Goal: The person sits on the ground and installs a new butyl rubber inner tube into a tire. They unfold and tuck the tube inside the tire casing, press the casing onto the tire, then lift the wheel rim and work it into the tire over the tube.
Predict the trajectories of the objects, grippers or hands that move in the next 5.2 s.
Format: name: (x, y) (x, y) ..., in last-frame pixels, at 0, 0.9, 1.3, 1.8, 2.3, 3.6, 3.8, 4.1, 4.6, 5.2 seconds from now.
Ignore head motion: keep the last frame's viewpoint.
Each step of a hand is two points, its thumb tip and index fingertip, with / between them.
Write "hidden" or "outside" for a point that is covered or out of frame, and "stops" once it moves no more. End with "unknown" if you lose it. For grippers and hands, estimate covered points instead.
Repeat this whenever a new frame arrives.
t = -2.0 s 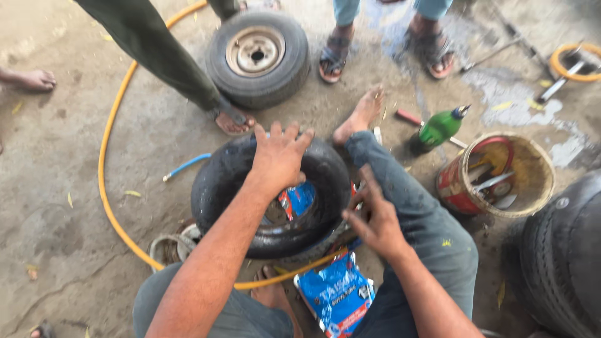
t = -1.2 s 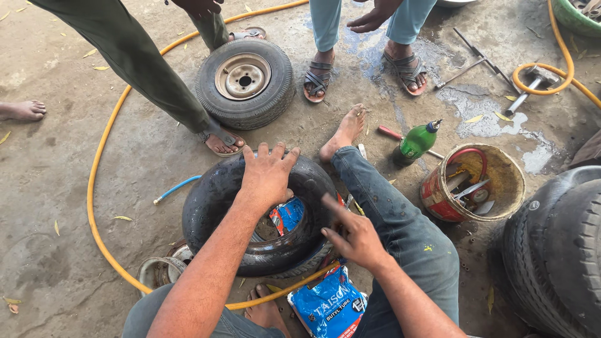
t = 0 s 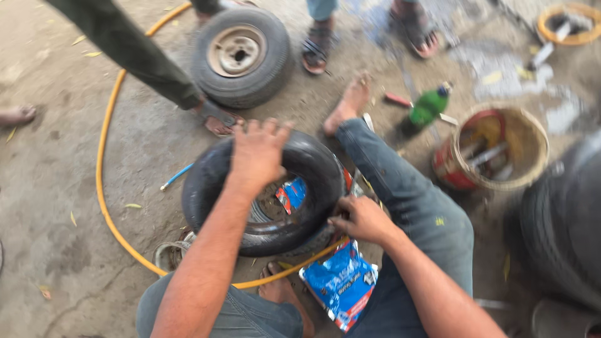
blue Taison tube packet: (340, 284) (340, 284) (340, 284) (340, 284) (347, 289) (305, 170) (279, 155) (253, 129) (231, 138) (256, 133)
left hand: (279, 171)/(286, 123) (565, 271)/(578, 262) (320, 157)/(317, 139) (328, 217)/(327, 213) (371, 286)/(387, 277) (304, 174)/(300, 166) (295, 148)/(296, 144) (265, 121)/(262, 118) (256, 134)/(253, 132) (273, 140)/(269, 134)
right hand: (330, 224)/(339, 216) (339, 222)/(344, 209) (345, 217)/(346, 205) (343, 207)/(345, 198) (338, 211)/(341, 202) (351, 196)/(345, 184) (352, 223)/(350, 215) (380, 251)/(387, 245) (388, 223)/(393, 216) (354, 198)/(358, 198)

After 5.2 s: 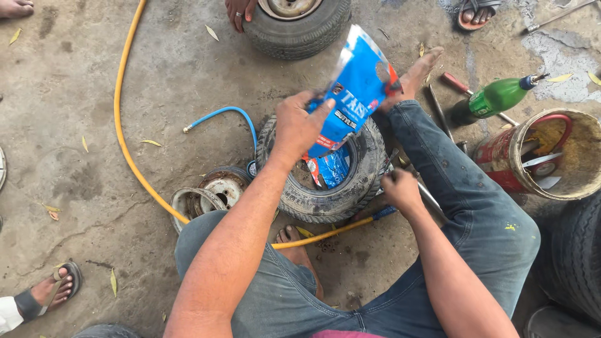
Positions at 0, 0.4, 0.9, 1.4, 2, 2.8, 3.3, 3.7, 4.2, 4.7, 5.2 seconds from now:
blue Taison tube packet: (352, 94) (383, 105) (332, 68) (396, 111) (369, 117) (366, 141) (370, 123) (297, 66) (559, 198) stops
new flat grey butyl inner tube: hidden hidden hidden hidden hidden (356, 169) (386, 163) (386, 227) (412, 173) (382, 167) (395, 267)
left hand: (333, 102)/(327, 94) (349, 116)/(343, 114) (291, 86)/(292, 84) (354, 125)/(354, 118) (349, 122)/(347, 117) (336, 109)/(336, 121) (328, 115)/(311, 124) (300, 90)/(294, 86) (399, 218)/(422, 147) (363, 151)/(366, 145) (354, 188)/(329, 187)
right hand: (384, 178)/(387, 178) (359, 139)/(367, 134) (398, 152)/(406, 156) (355, 143)/(361, 144) (383, 182)/(394, 176) (367, 206)/(365, 199) (399, 167)/(393, 150) (404, 214)/(374, 188) (419, 172)/(404, 150) (412, 185)/(396, 159) (400, 168)/(400, 164)

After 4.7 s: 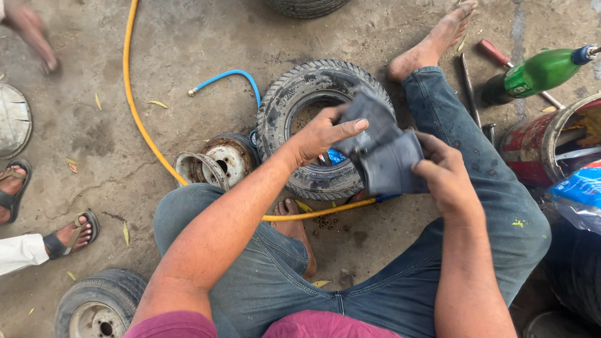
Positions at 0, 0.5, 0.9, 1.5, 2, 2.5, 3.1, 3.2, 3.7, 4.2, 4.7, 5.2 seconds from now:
worn rimless tire casing: (326, 130) (326, 129) (440, 179) outside outside outside outside outside outside outside outside outside
new flat grey butyl inner tube: (380, 148) (385, 252) stops
left hand: (364, 128)/(372, 121) (361, 167)/(336, 163) (425, 123)/(428, 139) outside outside outside outside outside/(600, 235) outside/(573, 197) outside/(587, 177) outside outside
right hand: (416, 170)/(405, 139) (409, 149)/(411, 144) (518, 182)/(500, 148) (526, 235)/(546, 214) (498, 265)/(556, 242) (503, 260)/(573, 244) (505, 258)/(558, 244) (472, 260)/(508, 235) (560, 262)/outside (489, 284)/(524, 216) (549, 288)/outside (551, 261)/(580, 225)

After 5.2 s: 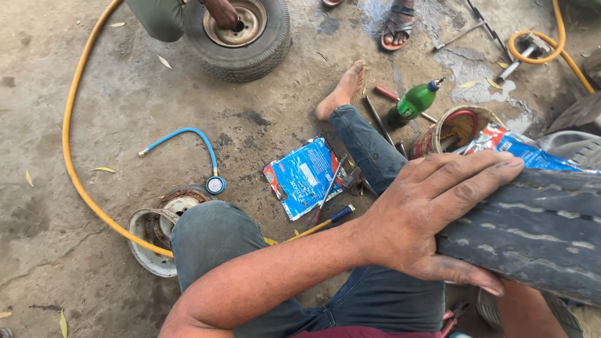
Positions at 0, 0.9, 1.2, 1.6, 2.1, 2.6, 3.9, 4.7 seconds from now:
worn rimless tire casing: (535, 233) (523, 166) (540, 174) (521, 220) (518, 234) (513, 212) (496, 185) (521, 175)
left hand: (489, 293)/(498, 168) (424, 222)/(410, 118) (438, 242)/(429, 125) (474, 281)/(475, 158) (478, 295)/(492, 172) (458, 272)/(465, 150) (436, 232)/(429, 132) (425, 224)/(410, 124)
right hand: (459, 214)/(467, 186) (577, 308)/(553, 281) (497, 275)/(509, 249) (457, 222)/(463, 195) (477, 246)/(483, 212) (494, 295)/(493, 260) (408, 234)/(407, 194) (398, 239)/(398, 197)

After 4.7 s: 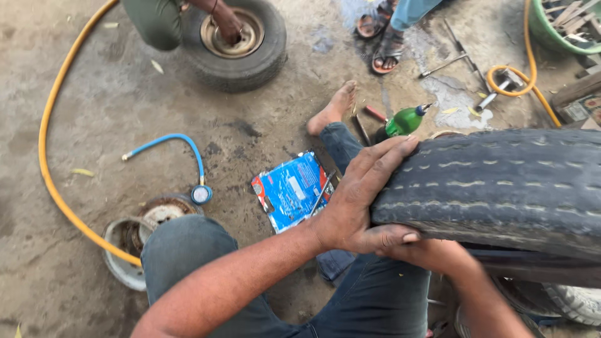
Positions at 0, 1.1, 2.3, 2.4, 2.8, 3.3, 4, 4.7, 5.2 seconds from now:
worn rimless tire casing: (502, 200) (545, 206) (546, 202) (532, 201) (486, 170) (359, 163) (265, 163) (248, 165) (284, 153)
left hand: (415, 243)/(404, 146) (404, 257)/(393, 154) (418, 271)/(406, 167) (410, 257)/(397, 159) (367, 186)/(378, 140) (316, 135)/(328, 103) (292, 210)/(278, 202) (285, 210)/(261, 192) (249, 129)/(274, 137)
right hand: (385, 257)/(385, 214) (599, 280)/(594, 192) outside/(590, 182) (580, 257)/(566, 183) (386, 250)/(391, 209) (410, 150)/(365, 118) (327, 181)/(312, 189) (363, 167)/(362, 169) (315, 200)/(308, 166)

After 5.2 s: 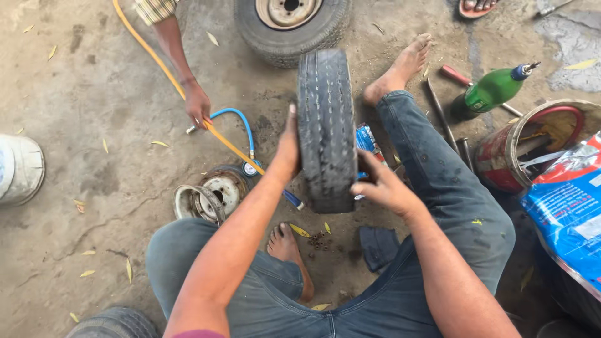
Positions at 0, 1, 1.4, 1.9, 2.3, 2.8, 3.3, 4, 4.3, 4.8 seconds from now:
worn rimless tire casing: (327, 131) (316, 146) (320, 176) stops
new flat grey butyl inner tube: (378, 247) (378, 247) (378, 247) (384, 258) (356, 223) (325, 172) (337, 163) (368, 163) (364, 187) (355, 195)
left hand: (289, 106)/(319, 113) (366, 178)/(345, 144) (373, 225)/(381, 211) (388, 264)/(399, 244) (365, 233)/(358, 185) (308, 139)/(319, 147) (285, 133)/(304, 135) (314, 142)/(303, 122) (376, 207)/(351, 175) (353, 168)/(340, 177)
right hand: (356, 188)/(354, 147) (391, 169)/(397, 156) (395, 151)/(398, 148) (383, 156)/(386, 152) (386, 165)/(381, 154) (341, 199)/(337, 175) (369, 162)/(382, 144) (369, 171)/(364, 166) (364, 182)/(363, 173) (348, 189)/(356, 192)

